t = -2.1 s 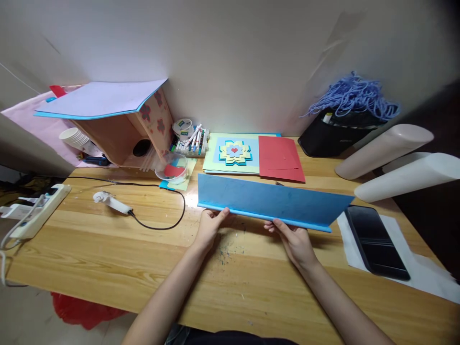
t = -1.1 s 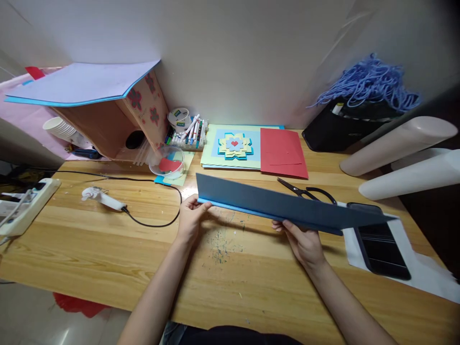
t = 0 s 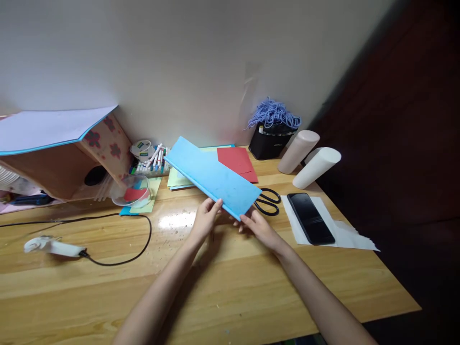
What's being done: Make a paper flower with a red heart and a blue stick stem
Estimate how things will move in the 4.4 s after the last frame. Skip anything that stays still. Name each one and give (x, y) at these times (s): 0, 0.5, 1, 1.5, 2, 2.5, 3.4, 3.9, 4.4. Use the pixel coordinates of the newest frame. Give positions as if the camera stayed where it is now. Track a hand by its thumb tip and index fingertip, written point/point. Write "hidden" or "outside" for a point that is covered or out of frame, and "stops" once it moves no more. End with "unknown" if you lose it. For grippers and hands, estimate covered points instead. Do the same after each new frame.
blue paper sheet: (213, 178) (198, 145) (198, 153) (203, 156) (212, 160) (212, 160) (216, 163) (219, 163) (223, 164)
black scissors: (264, 200) (258, 199) (265, 201) (239, 231) (237, 228) (238, 230) (236, 228) stops
left hand: (223, 200)/(225, 202) (206, 177)/(210, 178) (204, 176)/(202, 183) (208, 178)/(207, 185) (214, 182)/(213, 188) (213, 182)/(213, 187) (216, 184)/(216, 190) (217, 187)/(218, 192) (219, 188)/(220, 192)
right hand: (243, 213)/(237, 209) (265, 208)/(263, 203) (259, 203)/(260, 205) (237, 237)/(231, 238) (238, 232)/(233, 240) (228, 235)/(237, 240) (239, 232)/(232, 240) (232, 235)/(235, 240) (233, 235)/(232, 241)

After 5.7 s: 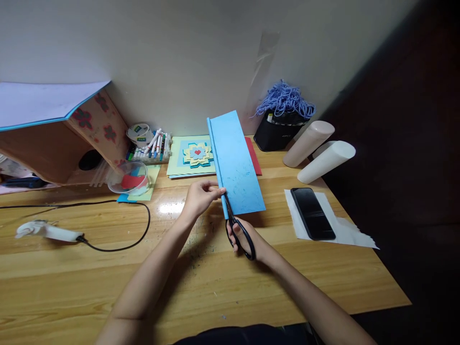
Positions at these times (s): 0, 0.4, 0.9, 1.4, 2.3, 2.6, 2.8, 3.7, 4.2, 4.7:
blue paper sheet: (236, 163) (239, 167) (242, 170) (238, 160) (245, 173) (246, 169) (247, 170) (243, 177) (246, 180) (249, 182)
black scissors: (234, 225) (235, 226) (235, 225) (235, 224) (241, 220) (241, 222) (240, 221) (236, 217) (236, 214) (237, 209)
left hand: (228, 190)/(223, 186) (232, 191)/(224, 186) (233, 192)/(224, 187) (228, 188)/(220, 183) (238, 195)/(226, 186) (239, 197)/(228, 189) (239, 202)/(227, 194) (238, 210)/(223, 202) (234, 214)/(225, 206) (230, 218)/(226, 209)
right hand: (234, 225)/(228, 233) (233, 221)/(228, 232) (232, 220)/(228, 232) (240, 217)/(227, 233) (240, 211)/(231, 226) (240, 214)/(231, 227) (239, 214)/(231, 227) (229, 213)/(222, 223) (230, 210)/(221, 222) (229, 206)/(226, 220)

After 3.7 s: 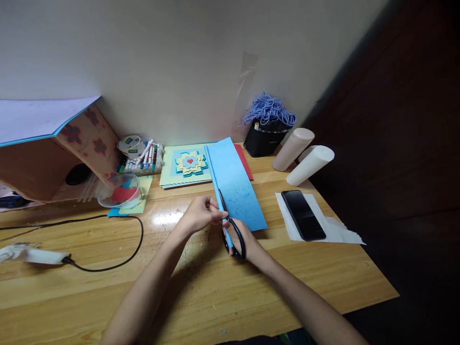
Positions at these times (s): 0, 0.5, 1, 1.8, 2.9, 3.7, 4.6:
blue paper sheet: (235, 184) (238, 187) (241, 188) (245, 189) (249, 196) (248, 202) (248, 214)
rolled blue paper stick: hidden (221, 204) (223, 205) (227, 207) (231, 216) (233, 222) (231, 231)
black scissors: (230, 224) (230, 221) (231, 216) (233, 209) (235, 202) (236, 201) (232, 202)
left hand: (232, 217)/(217, 210) (228, 221)/(219, 214) (224, 225)/(220, 216) (234, 232)/(224, 221) (239, 241)/(226, 226) (239, 230)/(228, 227) (228, 217)/(224, 222)
right hand: (223, 220)/(217, 231) (224, 218)/(217, 230) (223, 214)/(221, 228) (228, 205)/(224, 224) (230, 197)/(229, 218) (229, 197)/(231, 213) (225, 199)/(227, 220)

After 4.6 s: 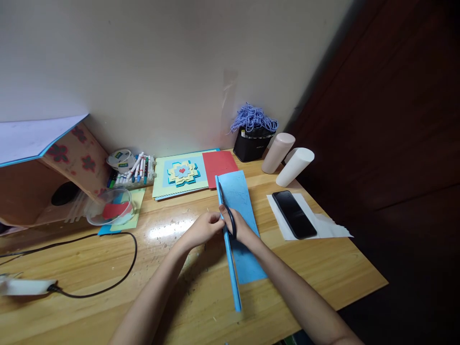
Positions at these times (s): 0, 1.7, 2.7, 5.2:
blue paper sheet: (241, 218) (249, 245) (249, 245) outside
rolled blue paper stick: (226, 238) (205, 228) (183, 227) (162, 257)
black scissors: (226, 208) (240, 199) (258, 200) (244, 213)
left hand: (222, 224)/(219, 229) (213, 215)/(214, 225) (198, 210)/(196, 215) outside
right hand: (218, 206)/(222, 227) (233, 195)/(230, 204) (250, 201)/(251, 204) (138, 242)/(136, 248)

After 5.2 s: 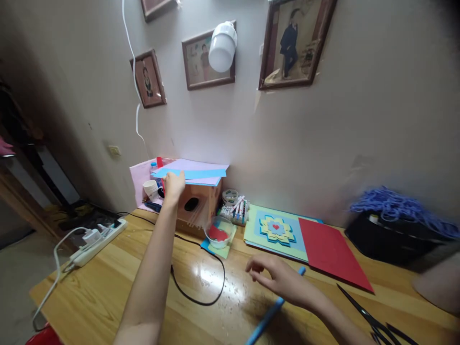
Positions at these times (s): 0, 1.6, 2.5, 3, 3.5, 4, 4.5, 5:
rolled blue paper stick: (277, 305) (293, 268) (270, 271) (278, 275) (299, 273) (305, 263) (317, 279) (317, 283)
left hand: (184, 173)/(183, 174) (319, 336)/outside (261, 233)/(266, 240) (269, 236)/(280, 246) (272, 249)/(272, 227) (322, 271)/(321, 281) (279, 228)/(272, 225) (281, 223)/(269, 218)
right hand: (256, 272)/(251, 275) (314, 298)/(311, 297) (278, 286)/(273, 296) (281, 290)/(278, 304) (312, 286)/(308, 285) (336, 286)/(317, 272) (320, 296)/(311, 300) (322, 307)/(312, 307)

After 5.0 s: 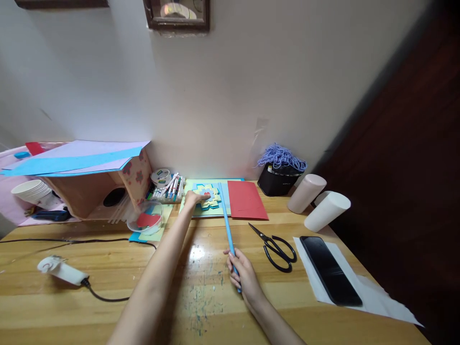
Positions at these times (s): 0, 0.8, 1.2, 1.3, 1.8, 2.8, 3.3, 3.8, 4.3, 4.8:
rolled blue paper stick: (229, 235) (222, 245) (220, 246) (220, 245) (212, 235) (226, 249) (229, 247) (235, 222) (213, 221) (213, 221)
paper flower with red heart: (207, 196) (214, 198) (211, 197) (211, 199) (198, 189) (217, 198) (212, 194) (193, 213) (171, 264) (84, 320)
left hand: (209, 193)/(200, 191) (210, 192)/(209, 191) (208, 192)/(208, 192) (209, 193)/(209, 193) (195, 186)/(195, 184) (213, 192)/(213, 191) (205, 189)/(208, 191) (212, 212)/(207, 219) (161, 247)/(172, 241) (65, 326)/(82, 311)
right hand: (230, 252)/(226, 254) (225, 255)/(221, 256) (224, 256)/(219, 257) (224, 256)/(219, 257) (218, 264)/(213, 261) (226, 254)/(222, 256) (230, 251)/(226, 254) (234, 230)/(233, 220) (179, 247)/(184, 245) (113, 265)/(117, 268)

